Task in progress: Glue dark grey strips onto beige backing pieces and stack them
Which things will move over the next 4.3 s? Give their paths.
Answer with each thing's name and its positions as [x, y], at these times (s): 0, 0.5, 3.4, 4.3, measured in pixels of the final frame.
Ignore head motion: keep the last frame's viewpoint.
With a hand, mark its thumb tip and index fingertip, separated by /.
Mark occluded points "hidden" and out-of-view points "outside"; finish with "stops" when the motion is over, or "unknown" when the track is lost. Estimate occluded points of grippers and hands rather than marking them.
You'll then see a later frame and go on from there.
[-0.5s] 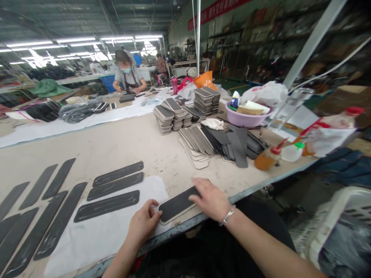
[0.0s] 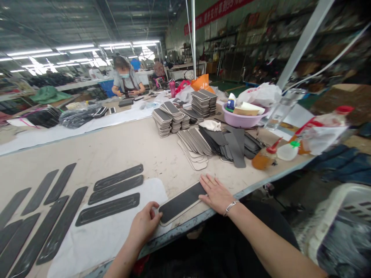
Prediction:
dark grey strip: [184, 201] [185, 202] [165, 149] [165, 149]
beige backing piece: [185, 208] [188, 211] [165, 151] [165, 151]
beige backing piece: hidden hidden [208, 156] [189, 196]
left hand: [159, 212]/[159, 208] [158, 213]/[158, 209] [141, 220]/[144, 219] [133, 208]/[134, 209]
right hand: [200, 195]/[199, 178] [203, 195]/[203, 174] [217, 149]/[216, 146] [200, 187]/[202, 176]

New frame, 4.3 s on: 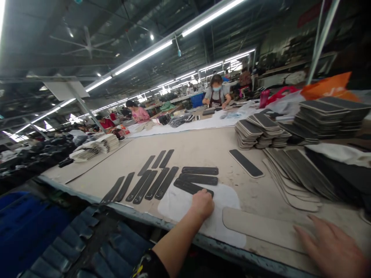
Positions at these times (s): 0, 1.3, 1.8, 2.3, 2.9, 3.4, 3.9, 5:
dark grey strip: [191, 188] [266, 224] stops
left hand: [211, 200]/[211, 201] [230, 214]/[226, 218] [229, 215]/[226, 222] [226, 216]/[224, 222] [226, 214]/[223, 221] [224, 211]/[220, 215] [225, 213]/[223, 216] [225, 213]/[227, 210]
right hand: [299, 231]/[304, 219] [315, 232]/[319, 232] [312, 232]/[317, 233] [309, 231]/[317, 236] [309, 232]/[315, 235] [308, 233]/[315, 236] [308, 232]/[312, 234] [305, 226]/[305, 215]

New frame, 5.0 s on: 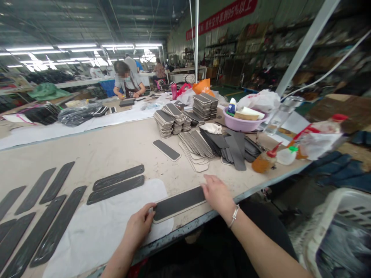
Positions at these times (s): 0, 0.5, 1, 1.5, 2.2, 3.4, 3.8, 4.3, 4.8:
dark grey strip: [180, 202] [177, 205] [180, 205] [180, 205] [166, 166] [168, 151] stops
beige backing piece: [181, 210] [181, 210] [181, 210] [181, 210] [168, 171] [168, 153] stops
dark grey strip: [116, 190] [116, 190] [116, 190] [116, 190] [116, 190] [116, 190] [116, 190] [111, 191] [138, 174]
beige backing piece: hidden hidden hidden hidden hidden [201, 155] [182, 202] [180, 203] [172, 207]
left hand: [152, 212]/[155, 207] [152, 212]/[156, 208] [174, 213]/[173, 195] [164, 227]/[166, 204] [155, 218]/[145, 198] [154, 218]/[153, 205] [131, 197]/[132, 196] [142, 184]/[141, 188] [126, 179]/[123, 176]
right hand: [201, 186]/[201, 178] [191, 207]/[191, 187] unknown

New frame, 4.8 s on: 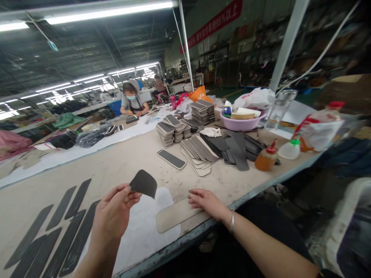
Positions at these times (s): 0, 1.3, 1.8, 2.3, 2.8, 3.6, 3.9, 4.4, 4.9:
dark grey strip: [143, 184] [184, 209] stops
left hand: [131, 188]/[128, 186] [159, 223]/[160, 232] [167, 218]/[166, 221] unknown
right hand: [191, 195]/[189, 193] [207, 192]/[209, 192] [208, 191]/[209, 192] unknown

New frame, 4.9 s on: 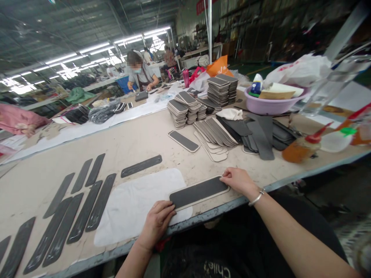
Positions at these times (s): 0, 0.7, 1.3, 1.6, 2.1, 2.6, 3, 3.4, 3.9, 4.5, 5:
dark grey strip: [199, 192] [190, 194] [194, 193] [200, 193] [200, 193] [192, 202] [188, 179] [188, 139] stops
beige backing piece: [200, 200] [200, 200] [200, 200] [200, 200] [200, 200] [192, 210] [188, 185] [188, 141] stops
beige backing piece: hidden hidden hidden hidden hidden hidden hidden hidden [223, 133] [199, 167] [185, 198]
left hand: [173, 213]/[177, 207] [174, 213]/[178, 209] [172, 213]/[176, 208] [182, 207]/[180, 189] [184, 211]/[182, 189] [168, 197]/[165, 185] [158, 196]/[152, 186] [162, 196]/[159, 187] [161, 196]/[161, 190] [154, 194]/[153, 188] [147, 195]/[159, 192]
right hand: [222, 178]/[224, 178] [193, 198]/[192, 182] [215, 195]/[214, 175] unknown

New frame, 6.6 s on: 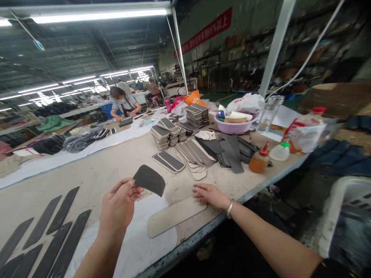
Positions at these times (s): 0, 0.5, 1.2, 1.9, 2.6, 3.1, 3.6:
dark grey strip: [149, 180] [173, 197] [176, 214] stops
beige backing piece: [177, 214] [176, 221] stops
left hand: [135, 181]/[134, 180] [144, 213]/[142, 212] [150, 229]/[150, 238] [149, 230]/[150, 240] [146, 227]/[144, 237] [147, 228]/[144, 235] [148, 229]/[152, 224]
right hand: [195, 189]/[193, 187] [201, 187]/[205, 193] [200, 200]/[203, 200] stops

